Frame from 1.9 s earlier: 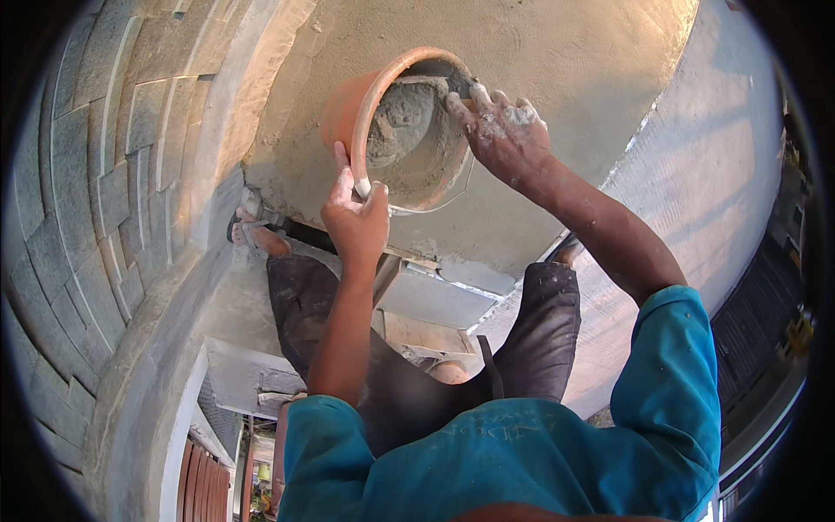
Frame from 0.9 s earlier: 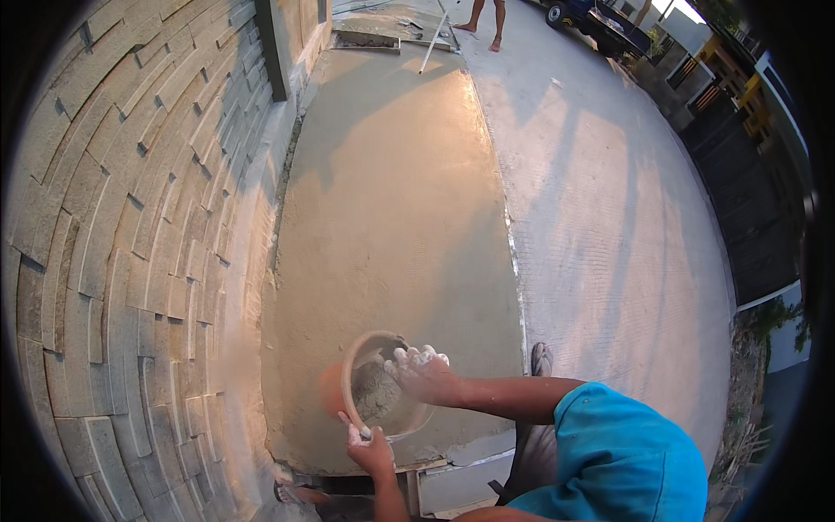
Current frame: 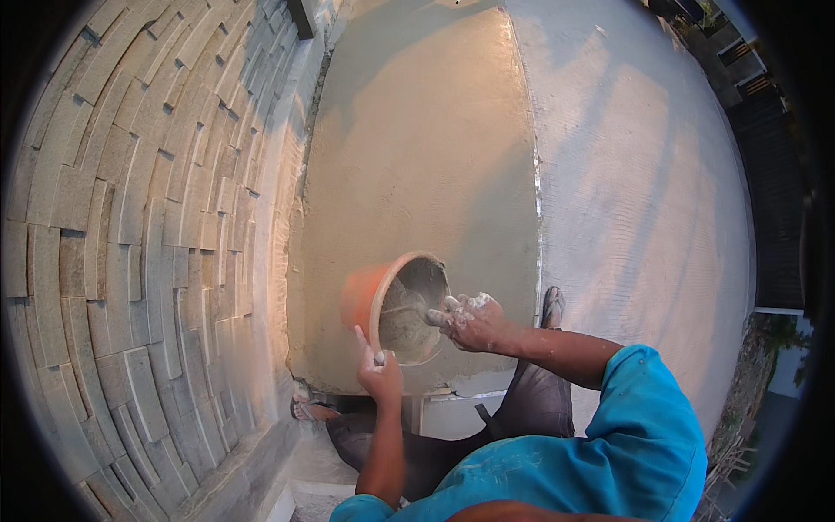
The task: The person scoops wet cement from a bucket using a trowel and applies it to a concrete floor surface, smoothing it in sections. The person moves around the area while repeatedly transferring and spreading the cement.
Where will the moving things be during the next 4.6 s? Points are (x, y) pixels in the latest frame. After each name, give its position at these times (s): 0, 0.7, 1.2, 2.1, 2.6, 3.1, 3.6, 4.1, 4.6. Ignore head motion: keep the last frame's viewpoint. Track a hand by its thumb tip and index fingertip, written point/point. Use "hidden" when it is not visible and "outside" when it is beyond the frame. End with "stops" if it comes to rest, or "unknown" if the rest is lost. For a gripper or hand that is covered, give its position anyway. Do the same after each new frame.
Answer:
orange cement bucket: (398, 307) (387, 299) (393, 294) (396, 284) stops
steel trowel with wooden handle: (417, 307) (414, 275) (407, 302) (429, 298) (436, 291) (399, 244) (323, 180) (334, 164) (327, 200)
left hand: (388, 354)/(376, 342) (383, 350)/(377, 363) (384, 344)/(378, 357) (377, 319)/(370, 310) (372, 305)/(369, 301) (277, 263)/(267, 249) (281, 263)/(273, 249) stops
right hand: (444, 323)/(439, 308) (447, 312)/(441, 289) (446, 322)/(441, 304) (460, 304)/(462, 305) (461, 299)/(464, 302) (423, 248)/(426, 256) (327, 186)/(334, 188) (340, 166)/(345, 165) (341, 195)/(344, 192)

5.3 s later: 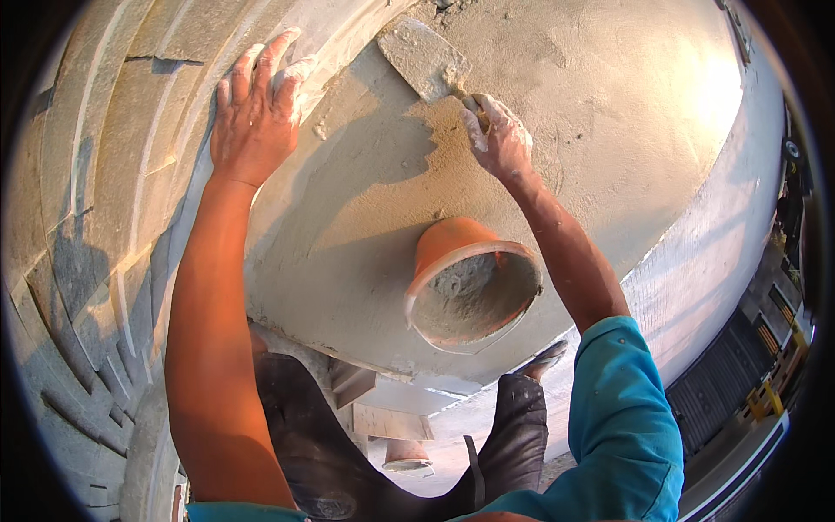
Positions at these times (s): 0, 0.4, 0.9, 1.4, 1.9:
steel trowel with wooden handle: (437, 72) (464, 37) (501, 14) stops
right hand: (464, 116)/(471, 100) (495, 79)/(499, 61) (526, 37)/(531, 32) (525, 46)/(530, 38) (527, 39)/(529, 33)

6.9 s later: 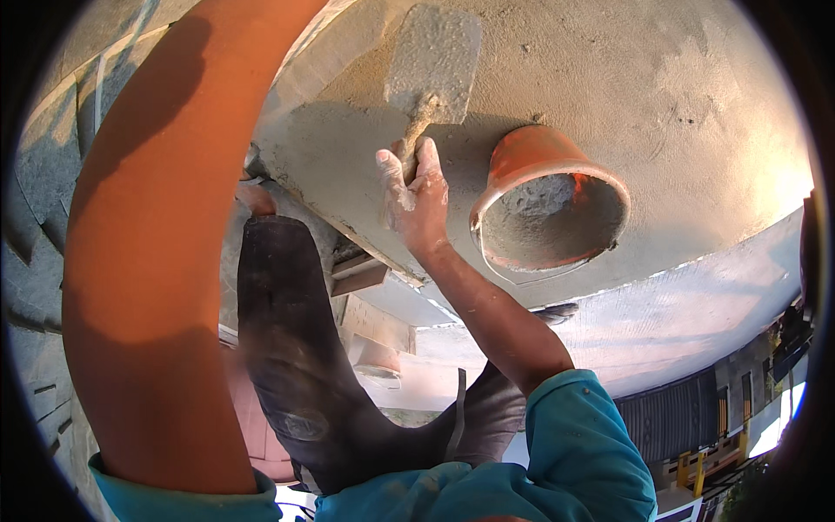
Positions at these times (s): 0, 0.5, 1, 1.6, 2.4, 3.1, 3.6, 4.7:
orange cement bucket: (548, 202) (548, 202) (548, 202) (548, 202) (548, 202) (548, 202) (548, 202) (561, 246)
steel trowel with wooden handle: (429, 89) (317, 131) (485, 57) (410, 50) outside (720, 86) (600, 227) (557, 229)
right hand: (378, 157)/(395, 165) (339, 167)/(350, 155) (466, 108)/(456, 120) (462, 82)/(470, 63) (627, 13)/(626, 9) (720, 132)/(707, 124) (583, 261)/(591, 252) (552, 261)/(557, 244)

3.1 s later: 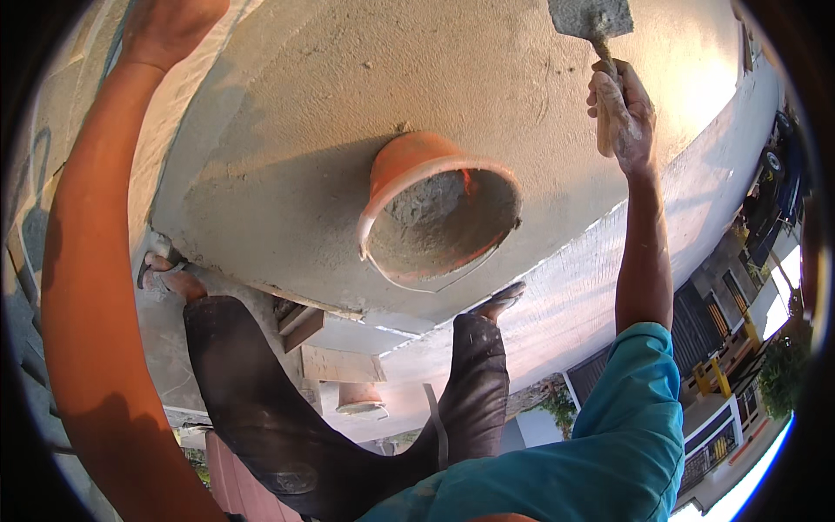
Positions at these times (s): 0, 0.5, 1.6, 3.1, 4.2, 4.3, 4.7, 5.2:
orange cement bucket: (437, 206) (437, 206) (468, 241) (452, 196) stops
steel trowel with wooden handle: (595, 23) (501, 212) (468, 223) (601, 43) outside outside outside outside
left hand: outside (258, 14)/outside (427, 292)/(427, 278) outside outside outside outside outside
right hand: (604, 72)/(591, 69) (494, 250)/(501, 238) (474, 255)/(475, 237) (639, 120)/(596, 115) outside outside outside outside

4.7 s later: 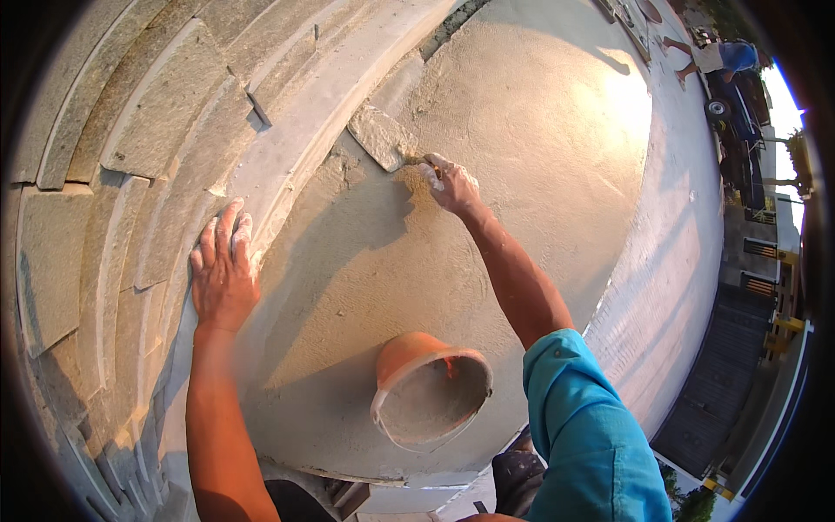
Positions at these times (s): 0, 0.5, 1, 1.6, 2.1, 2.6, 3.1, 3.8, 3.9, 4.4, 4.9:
steel trowel with wooden handle: (393, 145) (445, 100) (403, 128) (430, 181) (435, 124) (415, 113) (361, 189) (353, 196) (335, 234) (398, 133) (395, 133)
right hand: (425, 168)/(426, 165) (470, 125)/(468, 125) (437, 145)/(437, 143) (409, 230)/(428, 219) (442, 160)/(445, 157) (447, 131)/(448, 126) (396, 211)/(397, 203) (387, 223)/(392, 221) (380, 250)/(383, 239) (431, 154)/(434, 151) (431, 153)/(432, 152)

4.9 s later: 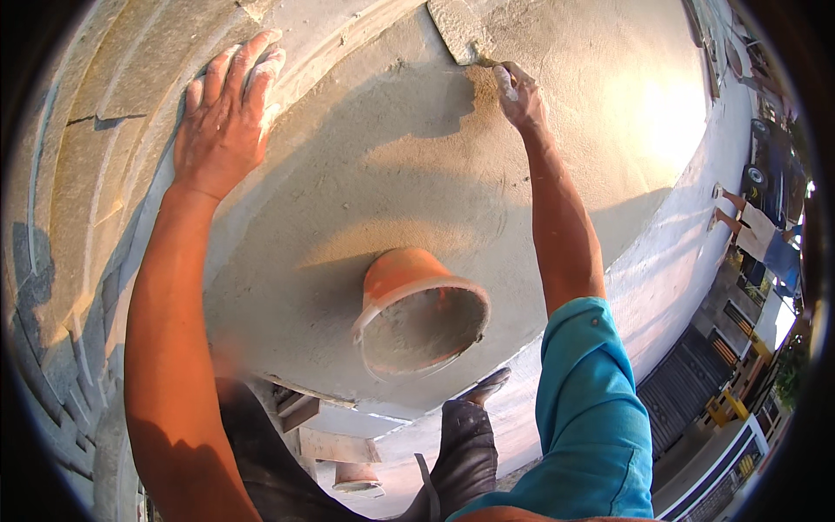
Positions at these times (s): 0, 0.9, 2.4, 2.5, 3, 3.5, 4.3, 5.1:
orange cement bucket: (419, 311) (419, 311) (447, 309) (439, 289) (514, 495) (605, 487) outside (692, 464)
steel trowel with wooden handle: (465, 37) (444, 65) (483, 474) (483, 472) (579, 423) (568, 467) (623, 506) (700, 440)
left hand: (252, 116)/(261, 72) (272, 99)/(277, 53) (395, 315)/(374, 289) (379, 299)/(357, 271) outside (564, 494)/(554, 483) outside (675, 461)/(672, 456)
right hand: (497, 69)/(497, 69) (470, 101)/(475, 99) (466, 485)/(459, 484) (464, 481)/(458, 480) (559, 442)/(565, 438) (555, 480)/(554, 478) (627, 505)/(630, 495) (697, 438)/(695, 441)

